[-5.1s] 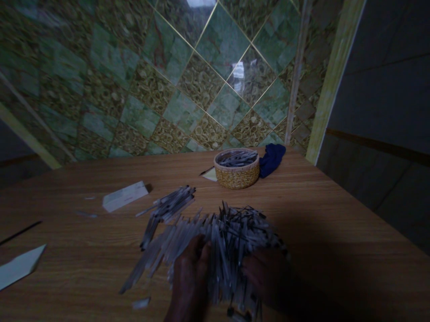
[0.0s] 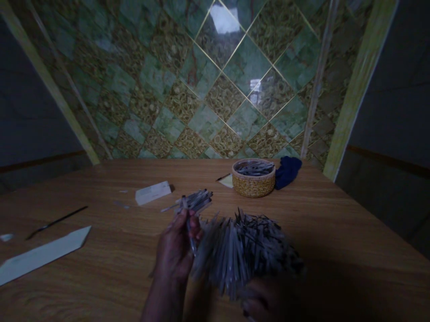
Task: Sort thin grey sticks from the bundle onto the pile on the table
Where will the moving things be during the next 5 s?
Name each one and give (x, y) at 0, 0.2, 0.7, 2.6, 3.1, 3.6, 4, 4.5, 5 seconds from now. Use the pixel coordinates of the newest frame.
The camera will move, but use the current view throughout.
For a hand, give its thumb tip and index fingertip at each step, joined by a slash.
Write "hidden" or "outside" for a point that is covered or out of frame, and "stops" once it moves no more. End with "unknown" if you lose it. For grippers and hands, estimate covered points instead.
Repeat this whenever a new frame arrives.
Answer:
thin grey pen-like stick: (191, 234) (218, 237) (232, 259) (244, 248) (244, 247) (247, 250) (235, 239) (228, 237) (192, 248)
left hand: (188, 213)/(191, 214) (220, 220)/(223, 225) (240, 236)/(244, 247) (235, 238)/(241, 243) (235, 239)/(241, 243) (236, 237)/(240, 244) (229, 231)/(229, 246) (226, 229)/(225, 246) (193, 236)/(192, 245)
right hand: (251, 298)/(249, 300) (267, 269)/(262, 265) (256, 246)/(256, 255) (256, 257)/(261, 276) unknown

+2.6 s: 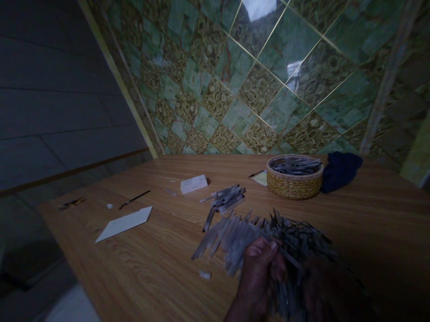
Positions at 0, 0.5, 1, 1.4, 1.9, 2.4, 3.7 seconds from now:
thin grey pen-like stick: (285, 254) (285, 253) (288, 257) (273, 242) (266, 237) (227, 239) hidden
left hand: (274, 241)/(281, 247) (274, 241)/(280, 247) (275, 240)/(280, 248) (267, 231)/(267, 247) (264, 229)/(263, 247) (229, 228)/(228, 236) (232, 227)/(230, 233)

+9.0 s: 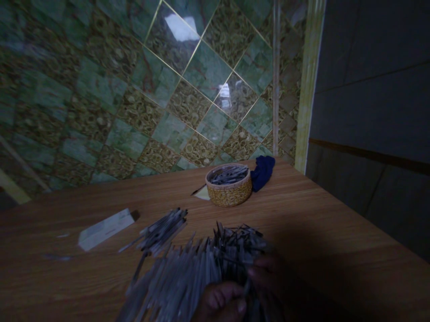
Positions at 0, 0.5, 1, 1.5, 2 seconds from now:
thin grey pen-like stick: hidden (234, 300) (224, 276) stops
right hand: (248, 272)/(256, 290) (263, 278)/(261, 280) (256, 281)/(255, 299) (250, 274)/(250, 300) (250, 274)/(249, 304)

